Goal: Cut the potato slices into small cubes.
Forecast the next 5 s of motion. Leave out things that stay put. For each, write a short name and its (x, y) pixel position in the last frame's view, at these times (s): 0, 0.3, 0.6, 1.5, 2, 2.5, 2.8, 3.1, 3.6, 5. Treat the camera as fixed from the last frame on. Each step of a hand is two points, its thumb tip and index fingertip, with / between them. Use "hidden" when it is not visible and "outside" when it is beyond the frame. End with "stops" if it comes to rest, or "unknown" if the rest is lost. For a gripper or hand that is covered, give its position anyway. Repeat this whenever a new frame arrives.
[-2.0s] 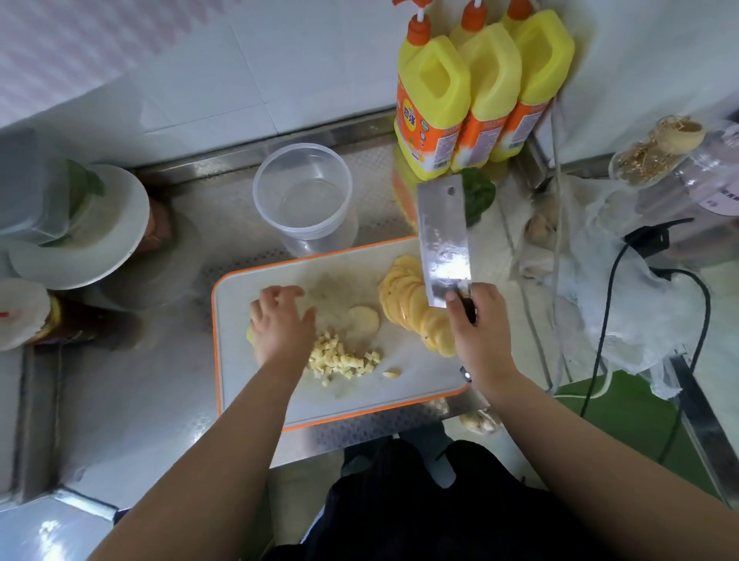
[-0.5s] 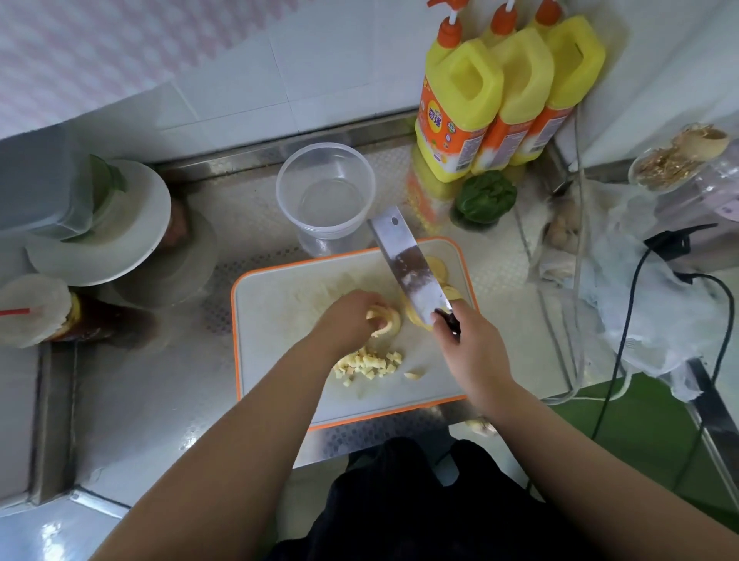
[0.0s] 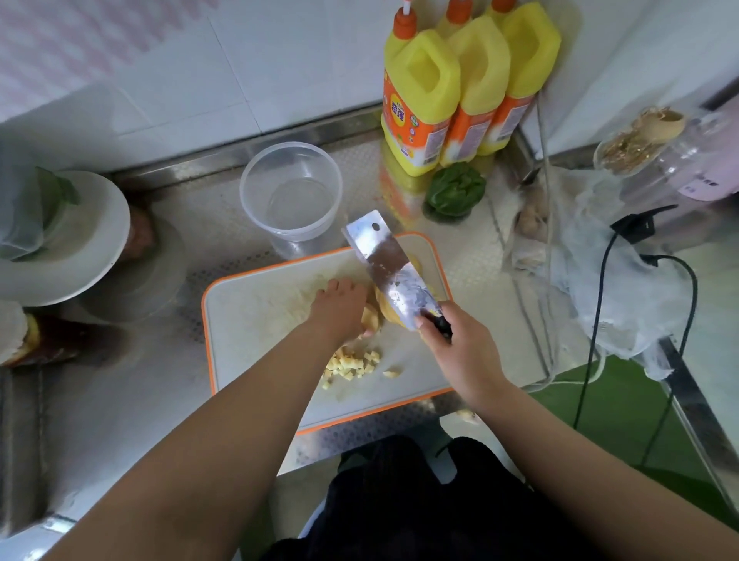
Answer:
steel cleaver with black handle: (395, 274) (403, 262) (356, 329) (365, 378) (349, 374) (310, 319) (303, 339) (304, 365) (288, 334) (320, 339)
small stack of potato slices: (368, 317) (351, 314) (255, 317) (243, 327) (230, 321) (217, 323) (198, 316) (204, 314) (208, 321) (323, 360)
pile of diced potato: (350, 364) (350, 364) (350, 364) (323, 360) (318, 355) (301, 332) (291, 319) (291, 319) (287, 310) (280, 310)
left hand: (368, 326)/(360, 291) (348, 314)/(343, 296) (248, 318)/(245, 309) (233, 329)/(230, 317) (218, 322)/(215, 314) (206, 326)/(202, 318) (187, 319)/(187, 317) (193, 315)/(193, 312) (200, 321)/(198, 318) (316, 374)/(314, 367)
right hand: (419, 318)/(439, 334) (426, 300)/(444, 317) (393, 332)/(417, 333) (369, 332)/(368, 335) (356, 336)/(356, 329) (334, 297)/(342, 290) (328, 313)/(335, 306) (327, 335)/(334, 327) (317, 316)/(327, 308) (371, 379)/(377, 365)

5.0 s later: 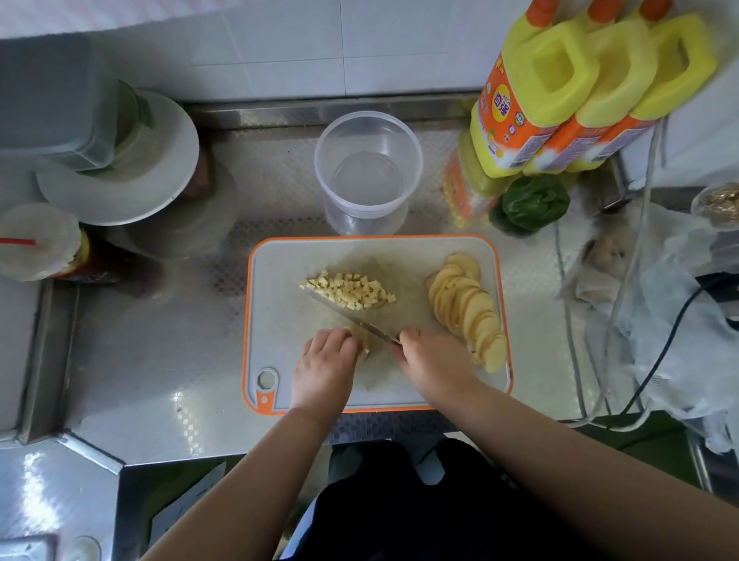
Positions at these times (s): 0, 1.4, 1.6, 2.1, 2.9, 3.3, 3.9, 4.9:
steel cleaver with black handle: (363, 324) (350, 331) (349, 323) (350, 334) (347, 336) (344, 332) (364, 351) (354, 341)
left hand: (349, 358)/(350, 350) (350, 351)/(353, 351) (350, 347)/(352, 349) (340, 352)/(348, 352) (344, 354)/(349, 351) (347, 353)/(349, 349) (403, 334)/(399, 319) (351, 316)/(356, 318)
right hand: (405, 376)/(417, 365) (399, 355)/(393, 351) (393, 352)/(390, 351) (393, 363)/(391, 361) (390, 363)/(389, 361) (393, 369)/(386, 361) (391, 367)/(394, 343) (393, 369)/(388, 354)

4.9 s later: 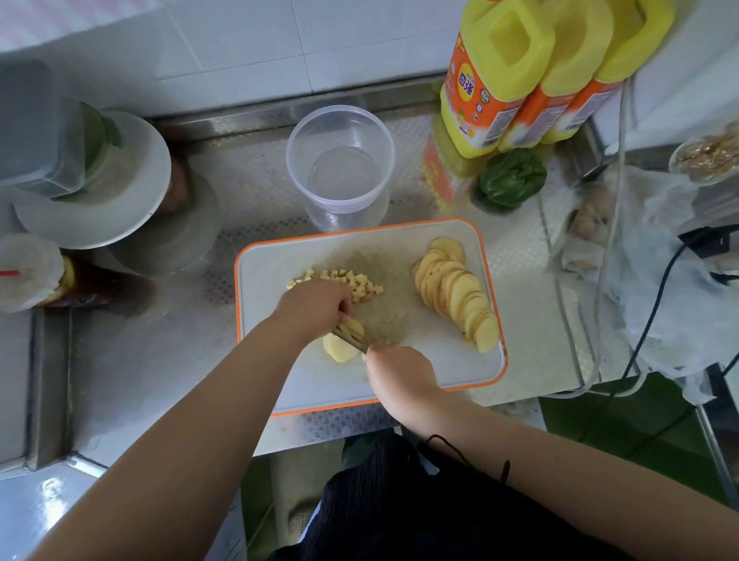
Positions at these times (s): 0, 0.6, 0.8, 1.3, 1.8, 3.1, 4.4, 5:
steel cleaver with black handle: (346, 335) (337, 332) (335, 327) (337, 333) (331, 326) (332, 328) (324, 338) (322, 347)
left hand: (340, 311)/(345, 313) (300, 287)/(301, 285) (336, 354)/(332, 352) (335, 352)/(333, 354) (338, 351)/(337, 347) (333, 364)/(329, 359) (323, 360)/(329, 354) (289, 309)/(293, 310)
right hand: (387, 359)/(382, 344) (382, 358)/(380, 354) (378, 354)/(381, 355) (375, 352)/(379, 353) (383, 358)/(379, 353) (361, 350)/(378, 353) (360, 354)/(373, 354) (377, 412)/(377, 385)

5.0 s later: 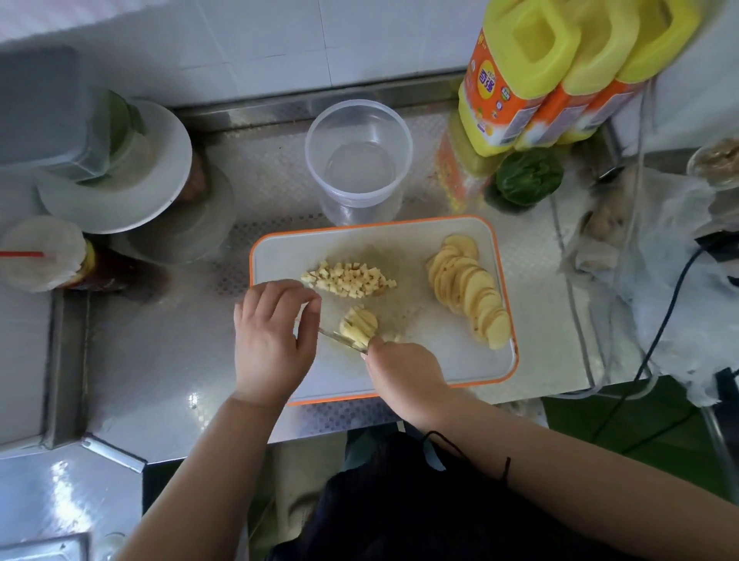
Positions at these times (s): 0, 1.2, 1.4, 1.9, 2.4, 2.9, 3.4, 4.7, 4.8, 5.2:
steel cleaver with black handle: (336, 337) (342, 313) (342, 309) (395, 279) (400, 289) (397, 293) (384, 306) (358, 319) stops
small stack of potato slices: (358, 327) (361, 329) (359, 330) (363, 337) (365, 335) (362, 334) (358, 337) (353, 343) stops
left hand: (307, 297)/(310, 298) (345, 352)/(350, 335) (343, 352)/(345, 341) (344, 364)/(371, 314) (355, 337)/(382, 306) (353, 348)/(361, 310) (367, 345)/(340, 323) (352, 366)/(334, 352) (354, 363)/(337, 344) (352, 351)/(344, 353)
right hand: (388, 404)/(389, 377) (372, 338)/(390, 346) (372, 332)/(391, 347) (418, 311)/(441, 333) (422, 321)/(448, 342) (421, 324)/(446, 344) (411, 331)/(429, 344) (409, 344)/(409, 347) (408, 345)/(408, 348) (391, 334)/(410, 342)

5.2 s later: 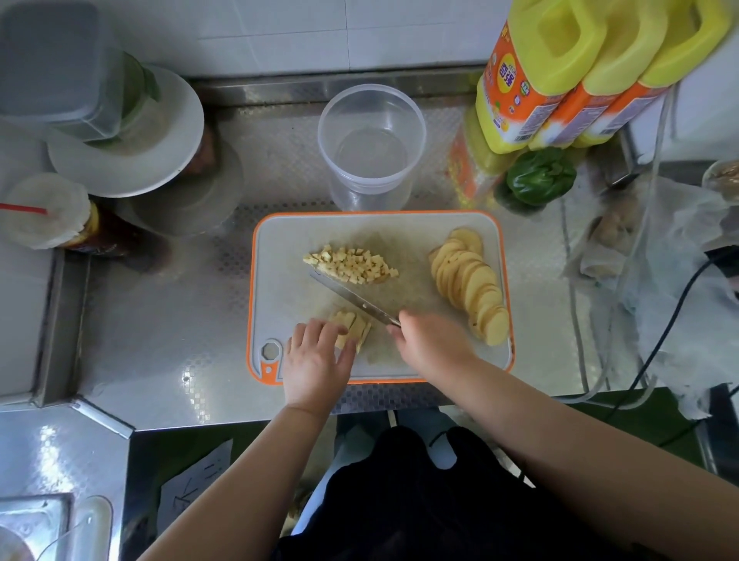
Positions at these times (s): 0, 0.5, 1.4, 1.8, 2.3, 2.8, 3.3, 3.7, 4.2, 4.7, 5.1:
steel cleaver with black handle: (359, 302) (350, 313) (346, 310) (340, 315) (343, 307) (342, 317) (342, 314) (352, 297) (342, 319) (342, 313) (337, 320)
right hand: (390, 322)/(408, 332) (388, 325)/(406, 330) (381, 323)/(401, 328) (399, 329)/(400, 331) (378, 322)/(395, 328) (384, 339)/(405, 342) (391, 329)/(391, 330) (377, 321)/(400, 326) (380, 328)/(396, 332) (375, 329)/(395, 336) (373, 329)/(396, 336)

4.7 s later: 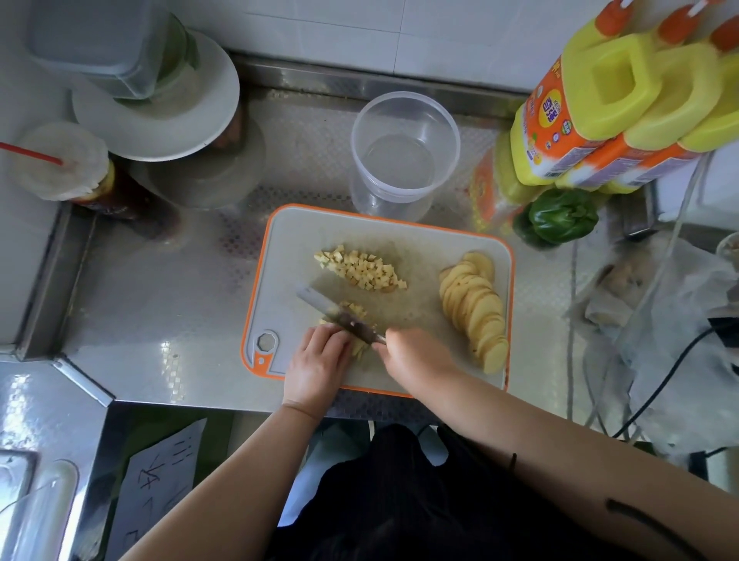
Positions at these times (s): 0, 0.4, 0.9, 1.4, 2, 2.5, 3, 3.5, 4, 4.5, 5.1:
steel cleaver with black handle: (344, 317) (340, 323) (336, 321) (351, 309) (339, 327) (351, 313) (340, 335) (340, 329) (341, 337) (337, 339) (334, 340)
left hand: (348, 339)/(344, 337) (345, 346)/(337, 346) (344, 344)/(339, 343) (343, 346)/(339, 344) (340, 350)/(338, 349) (340, 346)/(338, 348) (337, 351)/(337, 351) (339, 353)/(339, 349) (336, 354)/(332, 352) (333, 354)/(333, 354) (330, 356)/(330, 353)
right hand: (375, 339)/(393, 348) (374, 339)/(395, 350) (384, 346)/(385, 346) (376, 337)/(395, 350) (386, 352)/(389, 357) (374, 343)/(390, 352) (379, 356)/(396, 369) (373, 353)/(388, 360) (379, 356)/(400, 368) (378, 362)/(387, 372) (373, 362)/(396, 380)

